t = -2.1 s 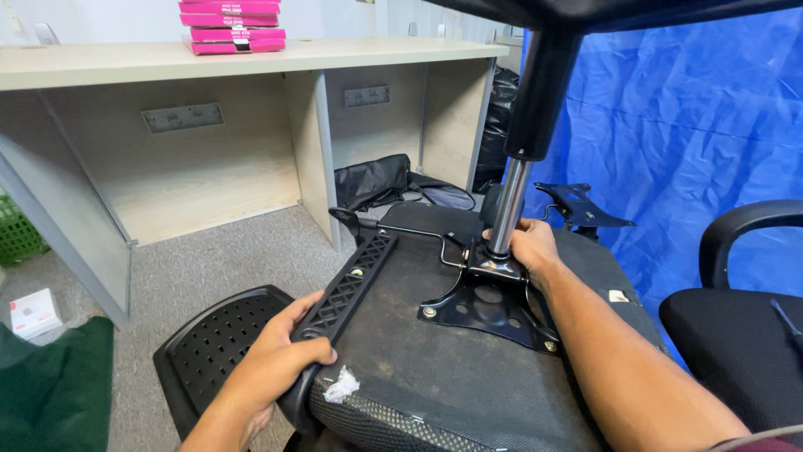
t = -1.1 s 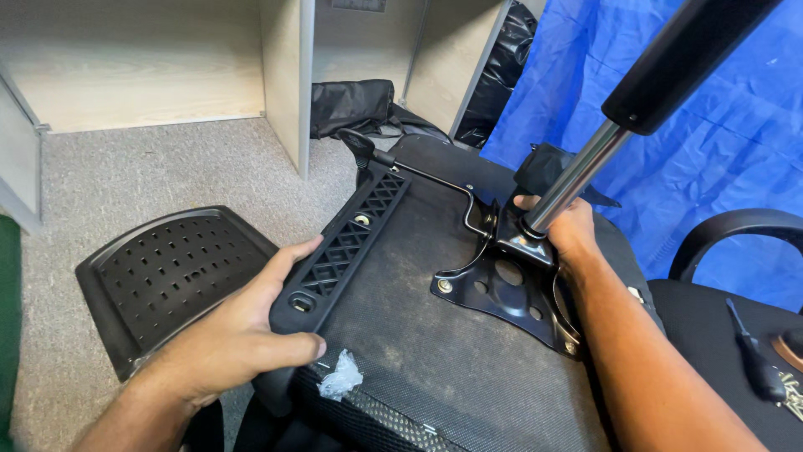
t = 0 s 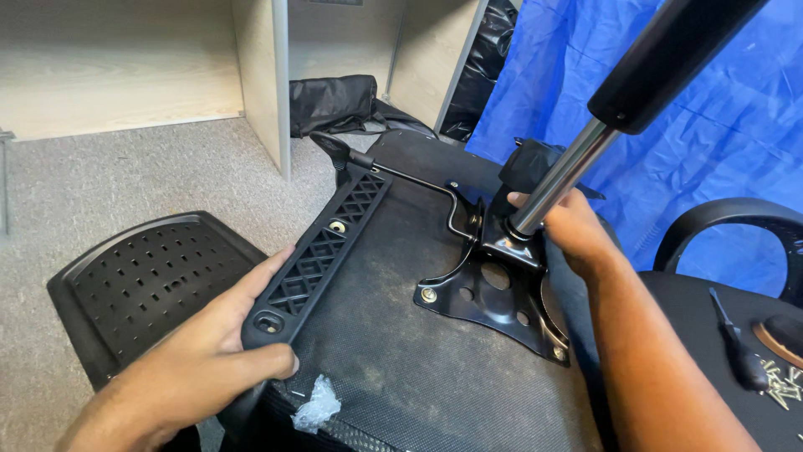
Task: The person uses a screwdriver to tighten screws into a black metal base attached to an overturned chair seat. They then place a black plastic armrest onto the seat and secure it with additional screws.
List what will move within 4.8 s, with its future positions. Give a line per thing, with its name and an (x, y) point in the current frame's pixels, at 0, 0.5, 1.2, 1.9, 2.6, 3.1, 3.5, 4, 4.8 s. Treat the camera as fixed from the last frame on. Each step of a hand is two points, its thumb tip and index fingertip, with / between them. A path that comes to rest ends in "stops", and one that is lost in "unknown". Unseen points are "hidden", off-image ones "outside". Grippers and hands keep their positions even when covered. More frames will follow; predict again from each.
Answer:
silver screw: hidden hidden hidden hidden hidden hidden (741, 376) (760, 361) (302, 299)
black plastic lattice armrest: (311, 264) (306, 269) (297, 273) (300, 267) (309, 264) (306, 267) (305, 268) (293, 260) (279, 268)
left hand: (293, 361)/(302, 260) (289, 382)/(292, 262) (281, 383)/(280, 263) (287, 363)/(297, 268) (317, 349)/(317, 255) (317, 351)/(313, 258) (323, 349)/(314, 259) (283, 347)/(295, 263) (276, 399)/(270, 280)
right hand: (514, 198)/(519, 198) (515, 192)/(521, 189) (511, 190)/(511, 197) (626, 228)/(619, 221) (761, 387)/(765, 353) (770, 397)/(765, 376) (740, 393)/(742, 373) (782, 356)/(779, 344) (316, 293)/(306, 270)

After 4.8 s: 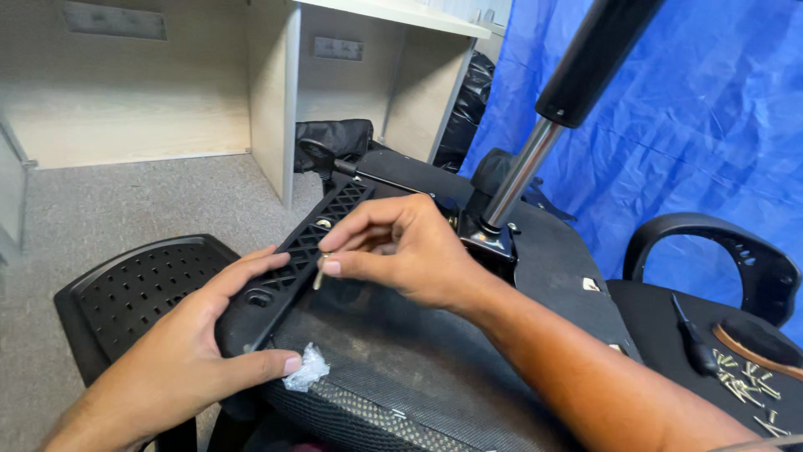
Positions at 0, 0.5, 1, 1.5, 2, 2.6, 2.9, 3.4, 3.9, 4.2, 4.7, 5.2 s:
black-handled screwdriver: (693, 338) (693, 338) (693, 338) (693, 338) (693, 338) (695, 343) (699, 341) (767, 324) (704, 230) (463, 167) (343, 153) (335, 160)
silver screw: (320, 272) (253, 299) (254, 311) (243, 310) (229, 316) (245, 314) (243, 312) (241, 309) (238, 306) (254, 298) (280, 286) (279, 291)
black plastic lattice armrest: (299, 255) (245, 326) (238, 344) (291, 271) (287, 275) (302, 278) (293, 277) (285, 278) (290, 272) (310, 264) (317, 254) (315, 257)
left hand: (292, 365)/(290, 266) (285, 369)/(275, 260) (266, 329)/(270, 281) (251, 322)/(256, 305) (249, 316)/(235, 306) (264, 318)/(244, 294) (244, 318)/(244, 308) (231, 330)/(221, 311) (242, 314)/(247, 296) (279, 303)/(274, 291) (292, 296)/(283, 274) (288, 299)/(284, 281)
right hand: (332, 267)/(324, 250) (267, 294)/(260, 282) (266, 315)/(245, 299) (371, 296)/(342, 258) (734, 379)/(744, 361) (685, 370)/(699, 350) (694, 366)/(701, 348) (763, 316)/(786, 316) (780, 166)/(774, 121) (530, 112)/(550, 19) (386, 95)/outside (374, 105)/outside

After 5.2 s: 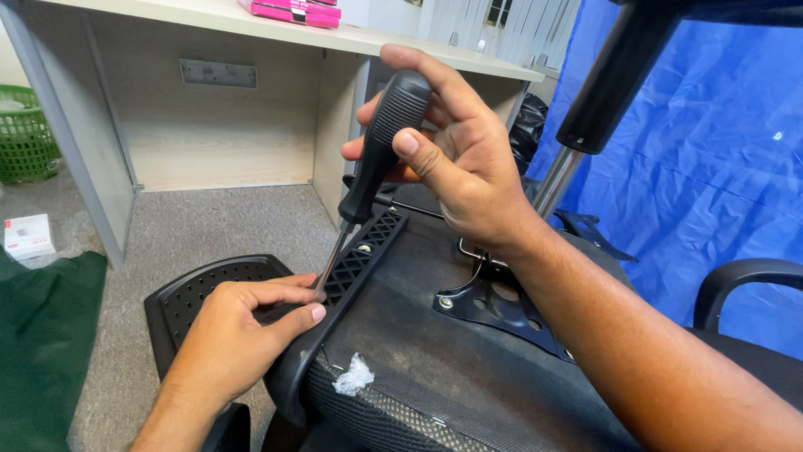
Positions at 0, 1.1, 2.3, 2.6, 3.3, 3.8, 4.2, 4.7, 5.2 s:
black-handled screwdriver: (365, 186) (335, 175) (335, 173) (339, 172) (336, 172) (335, 173) (328, 175) (330, 176) (339, 180)
left hand: (322, 310)/(319, 294) (324, 309)/(319, 295) (349, 355)/(353, 290) (349, 352)/(355, 287) (349, 352)/(355, 287) (350, 352)/(356, 288) (348, 353)/(353, 289) (350, 350)/(354, 290) (354, 347)/(353, 286)
right hand: (397, 139)/(393, 53) (325, 120)/(328, 34) (348, 106)/(336, 34) (318, 104)/(320, 44) (345, 99)/(332, 36) (326, 111)/(326, 42) (325, 110)/(324, 37) (318, 110)/(317, 51) (332, 107)/(335, 47)

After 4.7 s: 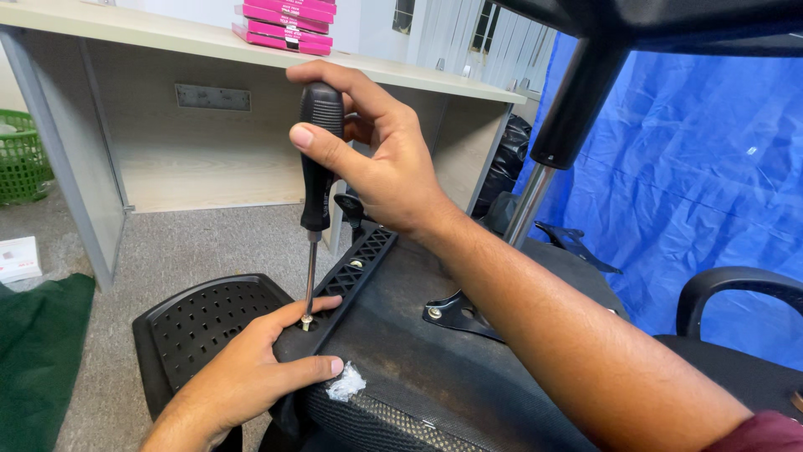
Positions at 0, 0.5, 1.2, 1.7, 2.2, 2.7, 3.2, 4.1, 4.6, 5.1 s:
black-handled screwdriver: (316, 198) (326, 203) (322, 195) (321, 197) (337, 211) (356, 214) (350, 212) stops
silver screw: (306, 321) (307, 324) (308, 321) (305, 325) (307, 348) (309, 365) (304, 361) (308, 359) (365, 305) (362, 309)
black plastic lattice armrest: (340, 285) (340, 287) (341, 286) (341, 289) (342, 305) (337, 316) (335, 313) (334, 317) (332, 322) (332, 324)
left hand: (338, 369)/(343, 308) (342, 365)/(342, 304) (345, 361)/(342, 305) (343, 364)/(342, 310) (347, 387)/(344, 326) (353, 388)/(339, 339) (339, 383)/(330, 339) (308, 369)/(308, 354) (339, 394)/(307, 357) (331, 394)/(301, 352)
right hand: (302, 138)/(301, 84) (315, 136)/(318, 80) (335, 124)/(320, 63) (329, 132)/(318, 68) (338, 152)/(332, 96) (347, 156)/(336, 98) (334, 165)/(334, 104) (360, 165)/(354, 100) (357, 180)/(347, 106) (342, 186)/(349, 102)

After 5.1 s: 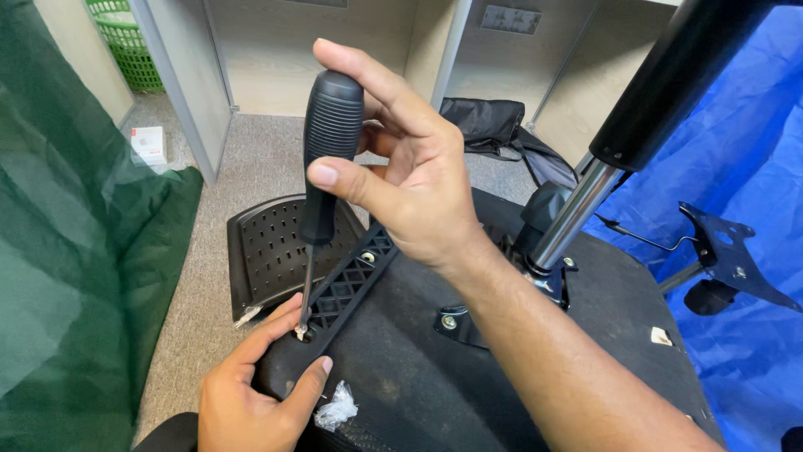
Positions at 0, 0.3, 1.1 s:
right hand: (311, 171)/(335, 53) (313, 153)/(331, 47) (316, 156)/(332, 58)

